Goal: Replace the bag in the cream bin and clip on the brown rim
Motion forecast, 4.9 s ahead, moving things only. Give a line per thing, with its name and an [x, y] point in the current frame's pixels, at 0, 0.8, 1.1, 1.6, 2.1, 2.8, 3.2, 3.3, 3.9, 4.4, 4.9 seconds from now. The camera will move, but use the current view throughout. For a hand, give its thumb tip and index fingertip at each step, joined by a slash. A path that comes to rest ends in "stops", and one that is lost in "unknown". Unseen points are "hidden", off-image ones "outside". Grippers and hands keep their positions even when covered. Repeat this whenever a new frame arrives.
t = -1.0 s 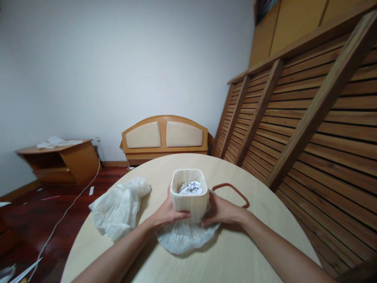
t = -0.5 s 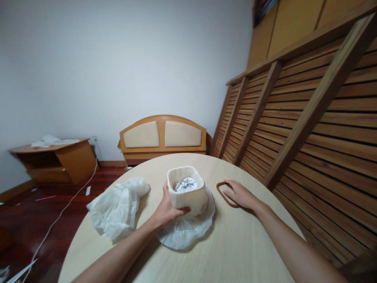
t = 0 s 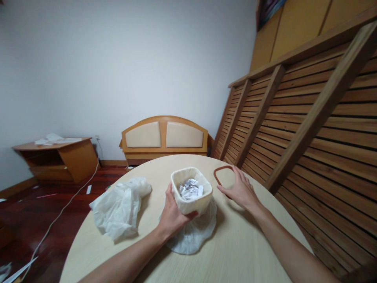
cream square bin: [191, 194] [188, 198] [187, 198] [188, 198] [190, 196] [186, 201] [193, 194] [196, 193] [176, 159] [152, 162] [147, 169]
brown rim: [226, 178] [197, 188] [197, 189] [197, 188] [191, 185] [183, 181] [189, 182] [192, 181] [167, 145] [146, 149] [142, 156]
white plastic bag: [192, 226] [185, 228] [185, 229] [189, 228] [191, 223] [189, 227] [194, 225] [194, 224] [181, 170] [159, 167] [153, 174]
left hand: [196, 213]/[175, 182] [193, 215]/[178, 189] [193, 215]/[179, 189] [196, 212]/[179, 183] [195, 207]/[173, 179] [196, 210]/[172, 182] [190, 202]/[180, 181] [189, 199]/[187, 193] [167, 151]/[162, 152] [152, 154]/[148, 154] [150, 160]/[144, 155]
right hand: [219, 185]/[233, 166] [189, 205]/[200, 169] [187, 206]/[198, 172] [188, 186]/[192, 170] unknown

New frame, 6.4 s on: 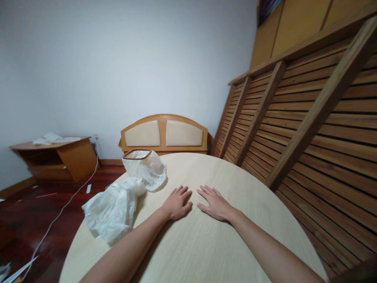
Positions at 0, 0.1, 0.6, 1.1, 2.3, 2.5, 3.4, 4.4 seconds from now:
cream square bin: [140, 167] [140, 167] [140, 167] [140, 167] [140, 167] [137, 166] [163, 161] [201, 193]
brown rim: [137, 155] [137, 155] [137, 155] [137, 155] [137, 155] [136, 154] [159, 149] [201, 178]
white plastic bag: [150, 171] [150, 171] [150, 171] [150, 171] [150, 171] [153, 175] [167, 170] [201, 213]
left hand: [191, 204]/[192, 194] [191, 204]/[192, 193] [191, 204]/[192, 193] [191, 204]/[192, 193] [172, 168]/[173, 164] [158, 156]/[160, 154] [165, 157]/[168, 154] [193, 193]/[200, 192]

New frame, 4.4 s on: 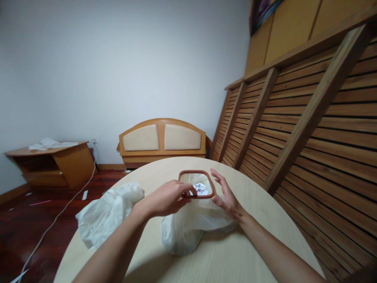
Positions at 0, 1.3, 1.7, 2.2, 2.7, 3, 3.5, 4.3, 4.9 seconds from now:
white plastic bag: [191, 222] [189, 231] [190, 232] [192, 231] [192, 228] [193, 227] [191, 227] [192, 223] [192, 220]
left hand: [188, 199]/[196, 198] [208, 207]/[204, 207] [207, 205]/[205, 207] [207, 203]/[205, 204] [201, 202]/[200, 201] [192, 199]/[194, 199] [192, 198]/[195, 197] stops
right hand: [212, 199]/[212, 172] [200, 212]/[204, 176] [199, 212]/[204, 176] [207, 211]/[208, 175] [209, 200]/[206, 198] [211, 195]/[208, 195] [211, 194]/[206, 194] [211, 193]/[205, 193] [210, 192]/[205, 191]

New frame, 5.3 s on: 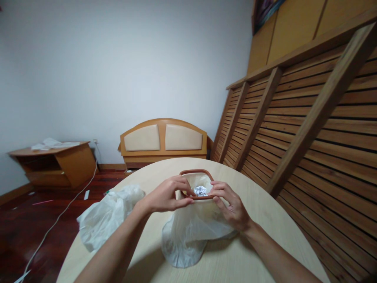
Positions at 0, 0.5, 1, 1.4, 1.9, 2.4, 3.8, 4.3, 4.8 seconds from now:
cream square bin: [196, 203] [197, 201] [198, 202] [200, 195] [200, 191] [200, 191] [195, 201] stops
brown rim: [197, 184] [200, 180] [210, 174] [229, 166] [232, 178] [234, 180] [234, 185] stops
white plastic bag: [193, 226] [193, 224] [195, 225] [198, 219] [198, 214] [198, 215] [195, 210] [195, 211] [191, 207]
left hand: [194, 203]/[195, 198] [194, 198]/[195, 197] [195, 197]/[199, 175] [200, 203]/[199, 201] [198, 200]/[198, 200] [197, 199]/[197, 200] [183, 248]/[180, 241] [175, 233]/[180, 232] [177, 208]/[177, 209]
right hand: [214, 197]/[208, 196] [216, 195]/[211, 194] [221, 189]/[217, 188] [231, 177]/[229, 176] [236, 183]/[234, 184] [243, 187]/[239, 187] [202, 233]/[204, 235] [206, 229]/[204, 230] [203, 218]/[199, 212]

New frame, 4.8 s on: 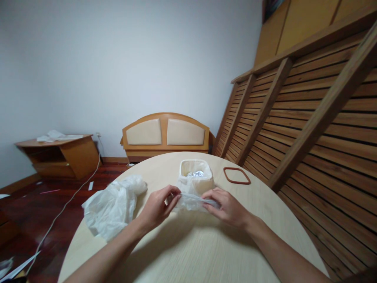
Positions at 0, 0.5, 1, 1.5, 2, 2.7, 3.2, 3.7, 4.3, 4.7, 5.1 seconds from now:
white plastic bag: [193, 195] [197, 191] [199, 180] [200, 176] [198, 187] [198, 188] [202, 188] [204, 182] [204, 177] [205, 175] [203, 172]
left hand: [179, 196]/[179, 197] [174, 199]/[173, 199] [172, 180]/[170, 183] [179, 169]/[175, 174] [186, 174]/[182, 178] [189, 190]/[184, 188] [184, 191]/[181, 192] [181, 163]/[178, 167] [179, 174]/[178, 177] [177, 168]/[173, 172] [173, 157]/[169, 162]
right hand: [205, 206]/[201, 201] [219, 189]/[217, 189] [212, 165]/[211, 167] [212, 163]/[210, 166] [190, 178]/[192, 178] [200, 186]/[203, 187] [211, 185]/[214, 184] [211, 182]/[218, 186] [216, 154]/[215, 161] [220, 152]/[219, 159] [224, 150]/[222, 155]

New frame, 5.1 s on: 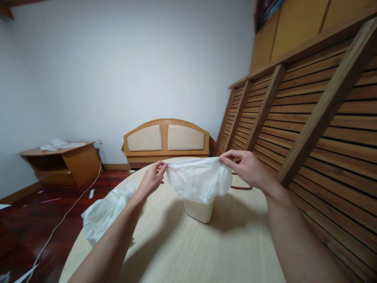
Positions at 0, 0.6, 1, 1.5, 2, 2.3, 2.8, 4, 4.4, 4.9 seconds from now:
cream square bin: [199, 198] [199, 198] [199, 198] [199, 198] [199, 198] [199, 198] [199, 198] [199, 198] [196, 193] [190, 183]
white plastic bag: [200, 179] [204, 195] [205, 196] [206, 196] [210, 186] [210, 185] [208, 198] [197, 190] [195, 188] [190, 178]
left hand: [171, 164]/[167, 170] [179, 175]/[172, 174] [177, 177]/[175, 175] [181, 175]/[177, 174] [182, 170]/[176, 170] [177, 164]/[173, 166] [181, 172]/[181, 162] [156, 157]/[157, 156] [161, 161]/[162, 158] [165, 162]/[164, 158]
right hand: [219, 158]/[218, 162] [218, 197]/[214, 198] [216, 167]/[220, 170] [216, 169]/[217, 175] [221, 150]/[219, 154] [234, 145]/[235, 150] [225, 170]/[228, 175] [219, 192]/[222, 185] [211, 192]/[214, 189] [207, 178]/[204, 167]

